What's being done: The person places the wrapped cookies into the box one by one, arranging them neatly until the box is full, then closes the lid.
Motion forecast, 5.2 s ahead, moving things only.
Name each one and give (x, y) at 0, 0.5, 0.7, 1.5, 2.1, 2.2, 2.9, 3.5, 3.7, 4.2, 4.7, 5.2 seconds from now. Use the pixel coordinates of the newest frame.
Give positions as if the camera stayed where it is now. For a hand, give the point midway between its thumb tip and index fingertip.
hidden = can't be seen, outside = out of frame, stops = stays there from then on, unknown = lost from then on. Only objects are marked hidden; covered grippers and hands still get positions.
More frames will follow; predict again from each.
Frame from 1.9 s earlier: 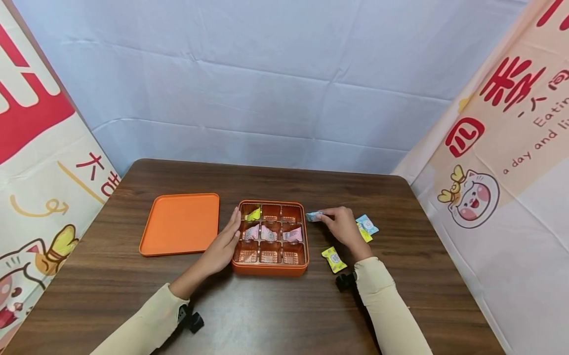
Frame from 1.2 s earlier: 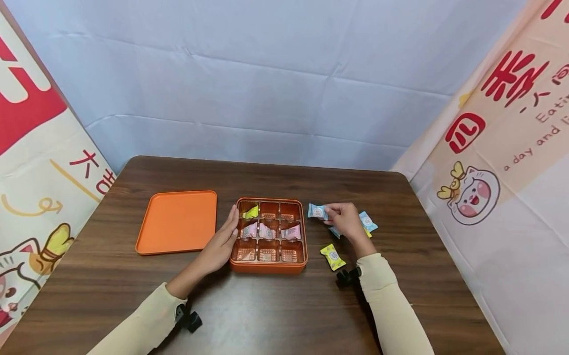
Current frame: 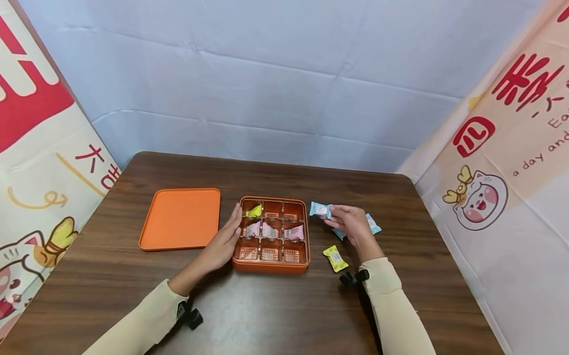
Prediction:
blue wrapped cookie: (322, 210) (323, 209) (323, 210) (312, 217) (303, 225) (300, 228) (284, 236) (274, 240) (270, 241) (261, 245) (258, 245) (255, 246)
right hand: (337, 207) (338, 207) (337, 208) (330, 215) (319, 222) (316, 224) (301, 233) (291, 237) (287, 238) (279, 240) (275, 240) (272, 241)

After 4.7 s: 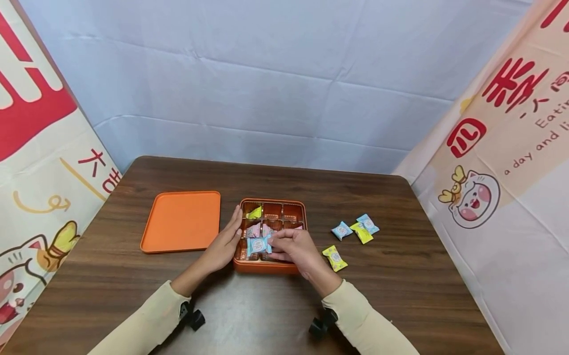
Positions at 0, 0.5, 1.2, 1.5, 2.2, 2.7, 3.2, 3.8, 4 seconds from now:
right hand: (275, 240) (272, 241) (271, 242) (270, 242) (270, 241) (286, 235) (305, 233) (327, 240) (334, 243)

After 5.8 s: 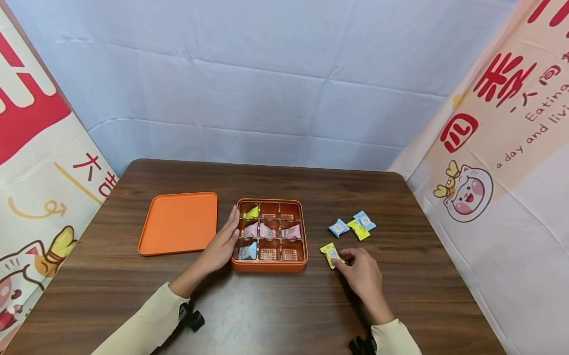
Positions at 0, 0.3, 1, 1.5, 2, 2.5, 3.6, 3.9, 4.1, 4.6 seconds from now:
yellow wrapped cookie: (332, 255) (332, 254) (333, 253) (334, 253) (337, 252) (340, 249) (333, 246) (333, 242) (332, 238) (324, 228)
right hand: (343, 257) (341, 255) (341, 257) (343, 256) (346, 252) (348, 247) (347, 243) (348, 241) (348, 237) (341, 226)

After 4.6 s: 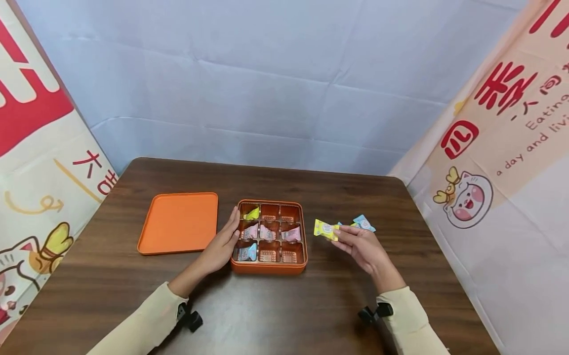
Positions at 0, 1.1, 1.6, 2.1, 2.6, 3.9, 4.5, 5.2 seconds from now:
yellow wrapped cookie: (326, 231) (305, 215) (297, 211) (290, 210) (284, 210) (276, 210) (274, 210) (272, 214)
right hand: (341, 230) (320, 213) (312, 209) (305, 207) (299, 207) (290, 207) stops

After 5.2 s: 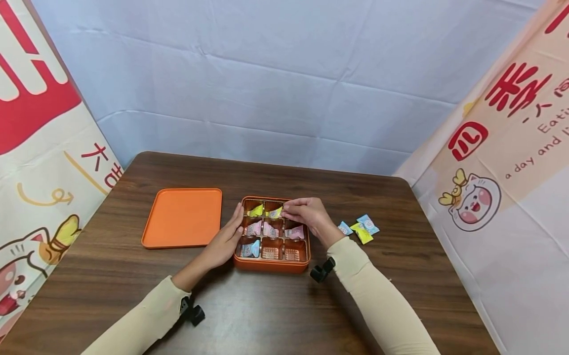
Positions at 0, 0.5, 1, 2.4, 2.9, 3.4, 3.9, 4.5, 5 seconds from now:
right hand: (292, 206) (295, 205) (304, 203) (321, 205) (335, 205) (344, 206) (350, 209) (354, 217) (353, 221)

